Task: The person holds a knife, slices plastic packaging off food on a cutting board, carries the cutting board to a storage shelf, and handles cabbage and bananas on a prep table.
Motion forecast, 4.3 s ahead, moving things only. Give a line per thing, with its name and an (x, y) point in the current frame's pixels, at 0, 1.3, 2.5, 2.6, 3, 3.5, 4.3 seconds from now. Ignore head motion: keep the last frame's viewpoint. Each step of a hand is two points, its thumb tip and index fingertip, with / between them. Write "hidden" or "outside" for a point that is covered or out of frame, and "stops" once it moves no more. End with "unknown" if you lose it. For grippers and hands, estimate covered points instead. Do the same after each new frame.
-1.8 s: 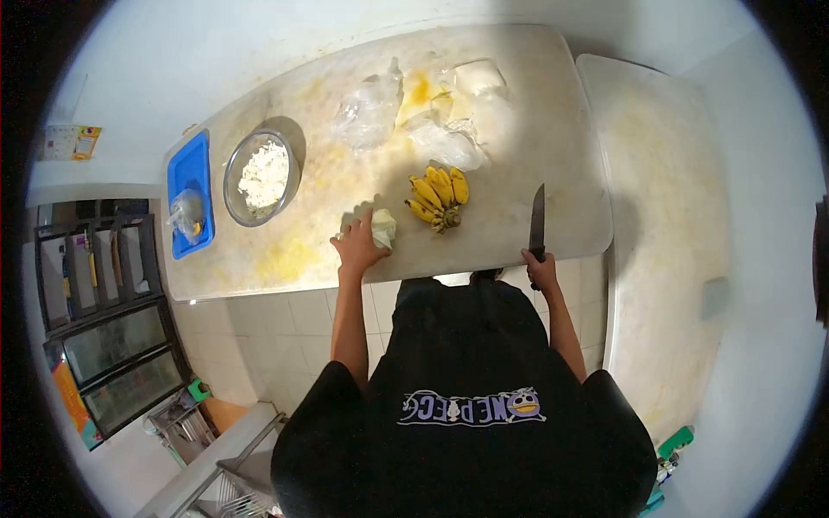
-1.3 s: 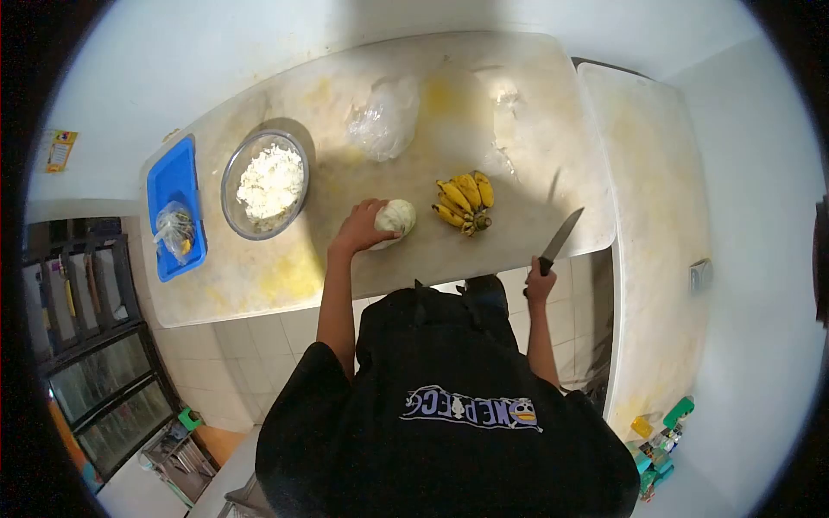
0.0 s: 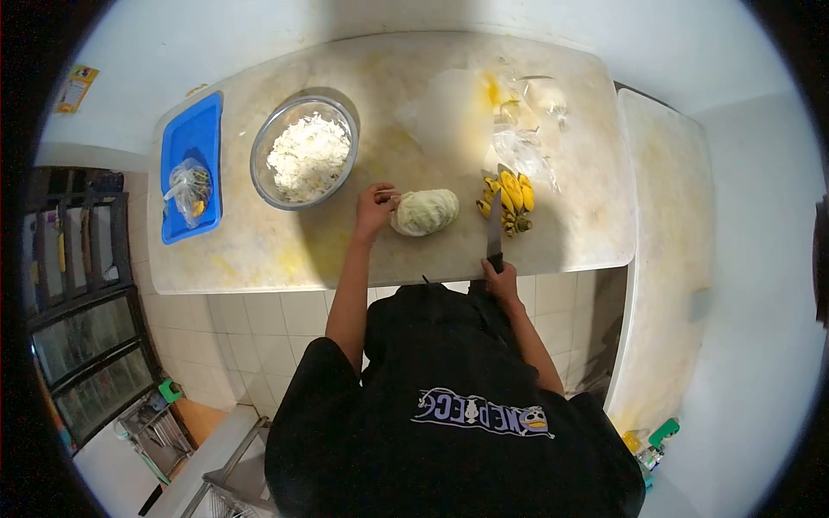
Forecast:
black-handled kitchen knife: (495, 237) (494, 235) (495, 235) (495, 235) (494, 238) (492, 241) (488, 259)
metal bowl of shredded cabbage: (304, 153) (304, 153) (304, 153) (304, 153) (305, 152) (404, 145) (451, 139)
left hand: (398, 199)/(393, 186) (406, 186)/(400, 165) (416, 195)/(408, 178) (417, 189)/(407, 175) (360, 168)/(349, 147) (431, 197)/(439, 179) (454, 164)/(472, 141)
right hand: (482, 259)/(485, 274) (482, 261)/(487, 276) (483, 261)/(488, 275) (484, 260)/(488, 274) (484, 263)/(488, 276) (484, 262)/(486, 272) (470, 274)/(467, 283)

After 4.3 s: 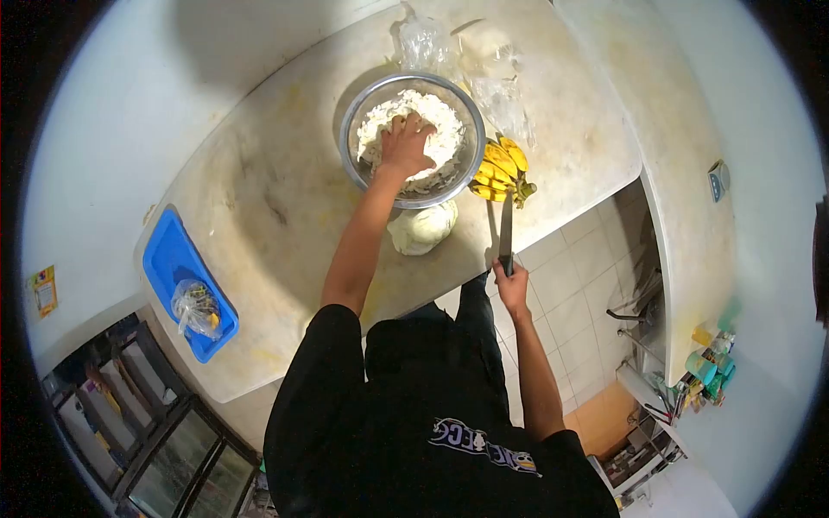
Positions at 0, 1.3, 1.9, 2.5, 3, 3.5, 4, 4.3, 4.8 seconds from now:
black-handled kitchen knife: (505, 237) (501, 242) (502, 242) (503, 242) (505, 244) (505, 245) (507, 247) (508, 231) (516, 222)
left hand: (428, 162)/(434, 129) (395, 157)/(394, 145) (418, 169)/(426, 151) (394, 140)/(387, 137) (397, 165)/(407, 152) (401, 148)/(398, 147) (403, 169)/(400, 155) (404, 192)/(403, 181) (404, 209)/(389, 191)
right hand: (494, 261)/(495, 269) (488, 262)/(491, 275) (488, 266)/(492, 279) (490, 265)/(493, 279) (491, 268)/(495, 282) (492, 266)/(495, 281) (492, 269)/(494, 283) (491, 258)/(488, 272) (507, 242)/(505, 259)

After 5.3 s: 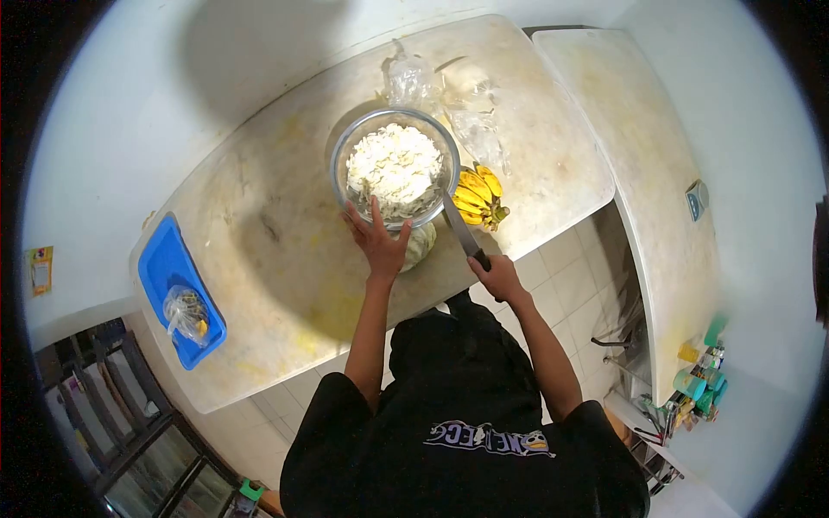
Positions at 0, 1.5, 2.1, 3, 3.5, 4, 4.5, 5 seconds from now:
black-handled kitchen knife: (465, 237) (476, 240) (608, 174) (591, 238) (618, 182) (585, 158) (562, 199) (571, 193)
left hand: (410, 221)/(373, 197) (411, 221)/(380, 198) (413, 222)/(380, 198) (571, 228)/(575, 227) (551, 204)/(545, 200) (545, 222)/(547, 211) (508, 224)/(507, 204) (508, 220)/(504, 207)
right hand: (469, 259)/(485, 270) (481, 259)/(496, 272) (592, 191)/(581, 212) (604, 253)/(606, 243) (623, 199)/(622, 200) (598, 181)/(591, 190) (577, 219)/(576, 224) (582, 212)/(578, 218)

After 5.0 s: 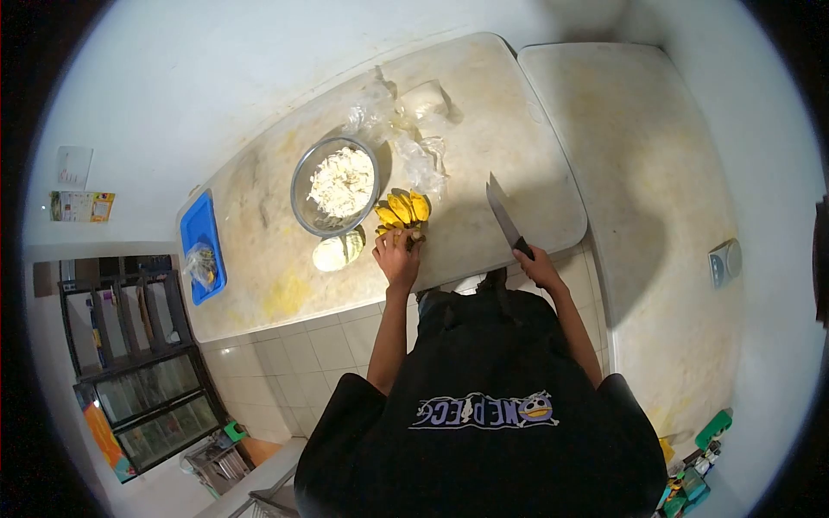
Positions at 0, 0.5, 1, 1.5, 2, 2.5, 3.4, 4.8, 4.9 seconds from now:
black-handled kitchen knife: (509, 228) (509, 228) (513, 228) (507, 232) (494, 242) (426, 263) (396, 273) stops
pale green cabbage piece: (338, 250) (338, 250) (338, 250) (338, 250) (338, 250) (335, 251) (329, 277) (327, 289) (328, 287)
bunch of yellow bananas: (403, 215) (428, 227) (442, 212) (446, 218) stops
left hand: (418, 245)/(410, 231) (426, 234)/(421, 226) (440, 232)/(435, 219) (452, 254)/(449, 237) (353, 265)/(313, 247) (340, 266)/(322, 240) (337, 294)/(328, 280) (335, 296)/(310, 280) (336, 294)/(311, 278)
right hand: (514, 251)/(517, 257) (513, 252)/(518, 260) (517, 253)/(520, 260) (509, 257)/(516, 265) (484, 262)/(488, 270) (415, 283)/(422, 286) (388, 294)/(398, 293) (391, 288)/(401, 287) (391, 288)/(401, 286)

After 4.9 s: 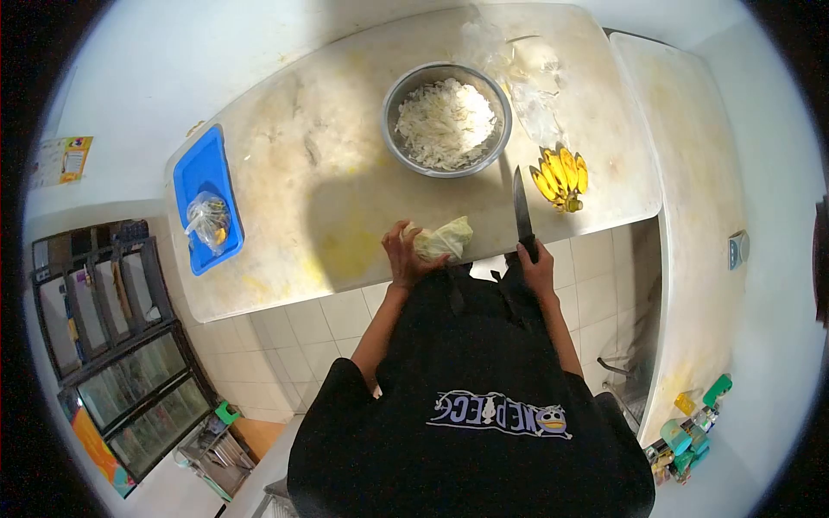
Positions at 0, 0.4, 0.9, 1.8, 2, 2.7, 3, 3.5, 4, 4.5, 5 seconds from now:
black-handled kitchen knife: (523, 220) (525, 220) (530, 221) (517, 222) (515, 223) (514, 223) (511, 224) (515, 224) (517, 224) (502, 242) (510, 235)
pale green cabbage piece: (440, 241) (445, 219) (433, 199) (434, 199) (434, 199) (434, 197) (435, 198) (435, 199) (436, 200) (423, 201) (423, 201)
left hand: (447, 250)/(417, 230) (451, 230)/(437, 209) (423, 187)/(413, 178) (445, 204)/(432, 182) (441, 204)/(431, 182) (445, 204)/(428, 183) (444, 205)/(429, 182) (443, 206)/(431, 182) (444, 210)/(432, 187) (478, 215)/(477, 189) (486, 209)/(486, 195)
right hand: (518, 244)/(523, 242) (521, 245)/(525, 243) (524, 245)/(528, 245) (514, 250)/(521, 246) (512, 251)/(518, 246) (514, 252)/(518, 252) (509, 254)/(516, 251) (512, 255)/(520, 250) (516, 256)/(522, 253) (508, 272)/(509, 271) (513, 265)/(515, 263)

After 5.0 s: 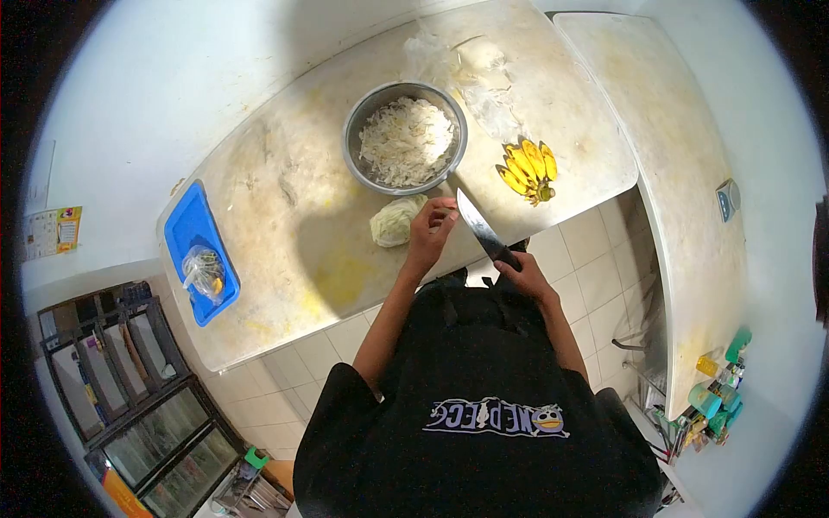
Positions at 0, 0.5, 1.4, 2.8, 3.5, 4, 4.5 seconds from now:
black-handled kitchen knife: (486, 236) (495, 223) (565, 194) (620, 240) (681, 298) (692, 331) (697, 359)
left hand: (454, 216)/(452, 202) (452, 211)/(458, 210) (530, 172)/(524, 185) (607, 273)/(612, 273) (649, 307)/(653, 314) (687, 324)/(683, 331) (685, 370)/(684, 366)
right hand: (494, 265)/(497, 263) (501, 251)/(505, 251) (574, 222)/(570, 227) (624, 264)/(626, 272) (672, 317)/(668, 323) (685, 350)/(679, 352) (690, 377)/(684, 376)

